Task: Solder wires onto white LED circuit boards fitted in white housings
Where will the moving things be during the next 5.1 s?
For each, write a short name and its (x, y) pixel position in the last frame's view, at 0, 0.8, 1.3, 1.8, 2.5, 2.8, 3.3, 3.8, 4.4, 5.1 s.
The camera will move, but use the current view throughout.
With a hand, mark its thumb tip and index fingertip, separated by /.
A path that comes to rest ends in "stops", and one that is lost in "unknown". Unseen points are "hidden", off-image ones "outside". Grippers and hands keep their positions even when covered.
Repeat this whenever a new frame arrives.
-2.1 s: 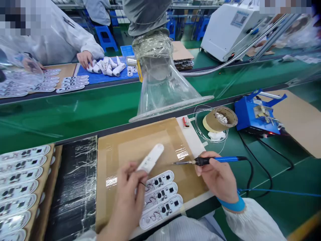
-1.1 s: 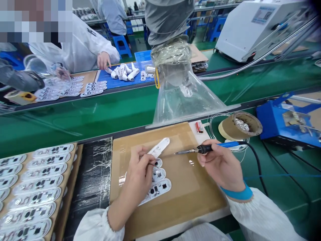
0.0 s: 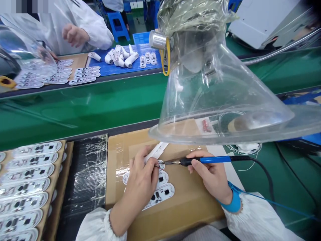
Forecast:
blue soldering iron: (201, 161) (201, 161) (204, 160) (208, 161) (207, 161) (205, 162) (202, 165) stops
right hand: (191, 159)/(188, 159) (191, 160)/(188, 159) (194, 158)/(191, 157) (201, 158)/(197, 157) (201, 158)/(197, 157) (198, 159)/(194, 159) (194, 163)/(191, 162) (192, 163)/(189, 163) (194, 163)/(191, 162) (192, 162)/(190, 160)

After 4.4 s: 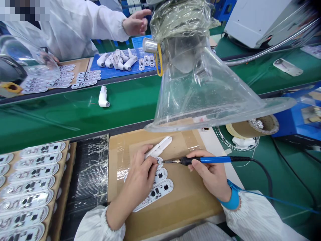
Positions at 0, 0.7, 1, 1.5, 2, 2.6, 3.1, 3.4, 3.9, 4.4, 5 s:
blue soldering iron: (199, 160) (197, 160) (196, 160) (199, 159) (198, 160) (198, 161) (200, 160) (208, 155) (207, 155) (206, 154) (209, 151)
white plastic housing with wires: (159, 148) (159, 147) (159, 146) (159, 147) (159, 147) (159, 147) (159, 148) (159, 148) (92, 104) (17, 107) (17, 107)
white oval LED circuit board: (144, 170) (144, 170) (144, 170) (144, 170) (144, 170) (144, 170) (144, 170) (144, 170) (120, 109) (39, 92) (39, 92)
left hand: (153, 163)/(156, 167) (154, 161)/(157, 164) (154, 161)/(157, 165) (154, 160)/(157, 164) (155, 162)/(158, 166) (154, 162)/(158, 167) (155, 163)/(158, 168) (152, 163)/(157, 166) (112, 125)/(110, 116) (115, 129)/(120, 130) (153, 197)/(158, 175)
right hand: (191, 159)/(189, 158) (189, 158)/(187, 157) (188, 159)/(185, 157) (190, 158)/(188, 157) (190, 158)/(187, 158) (190, 159)/(186, 159) (192, 158)/(189, 157) (201, 153)/(197, 152) (201, 153)/(197, 151) (201, 151)/(197, 150) (203, 148)/(199, 147)

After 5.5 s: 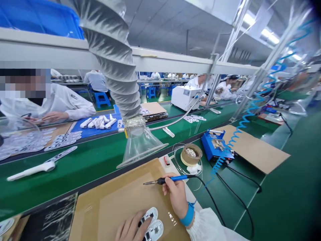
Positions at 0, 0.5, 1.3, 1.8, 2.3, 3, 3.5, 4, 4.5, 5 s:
blue soldering iron: (170, 179) (172, 182) (180, 179) (180, 182) (179, 184) (181, 184) (186, 186) (190, 200) stops
white plastic housing with wires: (169, 132) (169, 132) hidden hidden hidden (124, 187) (132, 182) (156, 191) stops
white oval LED circuit board: (135, 234) (143, 225) (142, 227) stops
white oval LED circuit board: outside outside (140, 238) stops
right hand: (165, 176)/(164, 179) (164, 182)/(164, 181) (175, 177)/(172, 177) unknown

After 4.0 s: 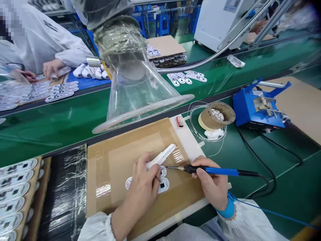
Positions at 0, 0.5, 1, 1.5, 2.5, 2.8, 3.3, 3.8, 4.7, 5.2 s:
blue soldering iron: (203, 170) (201, 172) (201, 172) (200, 171) (194, 167) (195, 164) (192, 166) (190, 167) (190, 165) (199, 160)
white plastic housing with wires: (161, 157) (162, 157) (162, 157) (163, 157) (145, 155) (146, 154) (148, 153) (148, 153) (148, 152) (146, 158)
left hand: (155, 171)/(159, 175) (155, 172)/(160, 175) (155, 172)/(160, 175) (156, 171)/(159, 176) (140, 170)/(144, 173) (142, 167)/(145, 173) (145, 168)/(148, 173) (145, 168)/(148, 173) (144, 168)/(148, 172) (143, 173)/(145, 177)
right hand: (196, 168)/(193, 167) (194, 169)/(190, 169) (194, 169)/(190, 169) (194, 169)/(190, 169) (190, 163)/(186, 163) (190, 161)/(186, 161) (186, 163)/(182, 164) (183, 165)/(180, 166) (183, 162)/(181, 162) (195, 157)/(192, 156)

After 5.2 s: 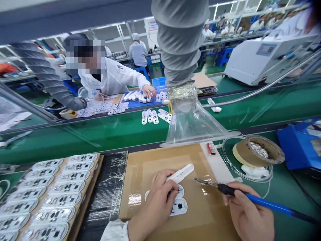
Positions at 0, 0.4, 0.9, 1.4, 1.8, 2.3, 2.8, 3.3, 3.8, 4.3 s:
blue soldering iron: (240, 194) (248, 185) (231, 210) (228, 215) (230, 216) (229, 215) (230, 218) (235, 214) (234, 214) (229, 214)
white plastic housing with wires: (180, 175) (181, 186) (182, 183) stops
left hand: (173, 190)/(176, 195) (171, 201)/(177, 206) (175, 197)/(178, 205) stops
right hand: (234, 188)/(230, 187) (241, 178)/(237, 177) (222, 205)/(218, 204) (220, 210)/(215, 208) (220, 211)/(216, 209) (220, 210)/(216, 209) (221, 212)/(217, 210) (226, 208)/(221, 206) (224, 208)/(220, 206) (220, 208)/(216, 207)

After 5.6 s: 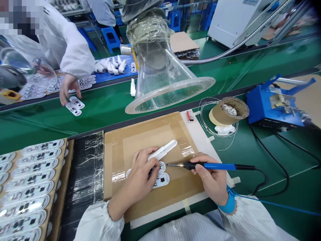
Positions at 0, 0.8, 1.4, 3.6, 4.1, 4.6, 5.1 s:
blue soldering iron: (202, 166) (199, 169) (202, 168) hidden hidden hidden (218, 170)
white plastic housing with wires: (163, 151) (164, 152) (163, 151) (32, 82) stops
white plastic housing with wires: (133, 88) (133, 88) (133, 88) (119, 142) (112, 144) (93, 151) (161, 169)
left hand: (155, 165)/(158, 171) (156, 167)/(159, 171) (155, 166)/(158, 172) (119, 154)/(128, 146) (117, 150)/(123, 154) (115, 155)/(116, 160) (149, 183)/(160, 183)

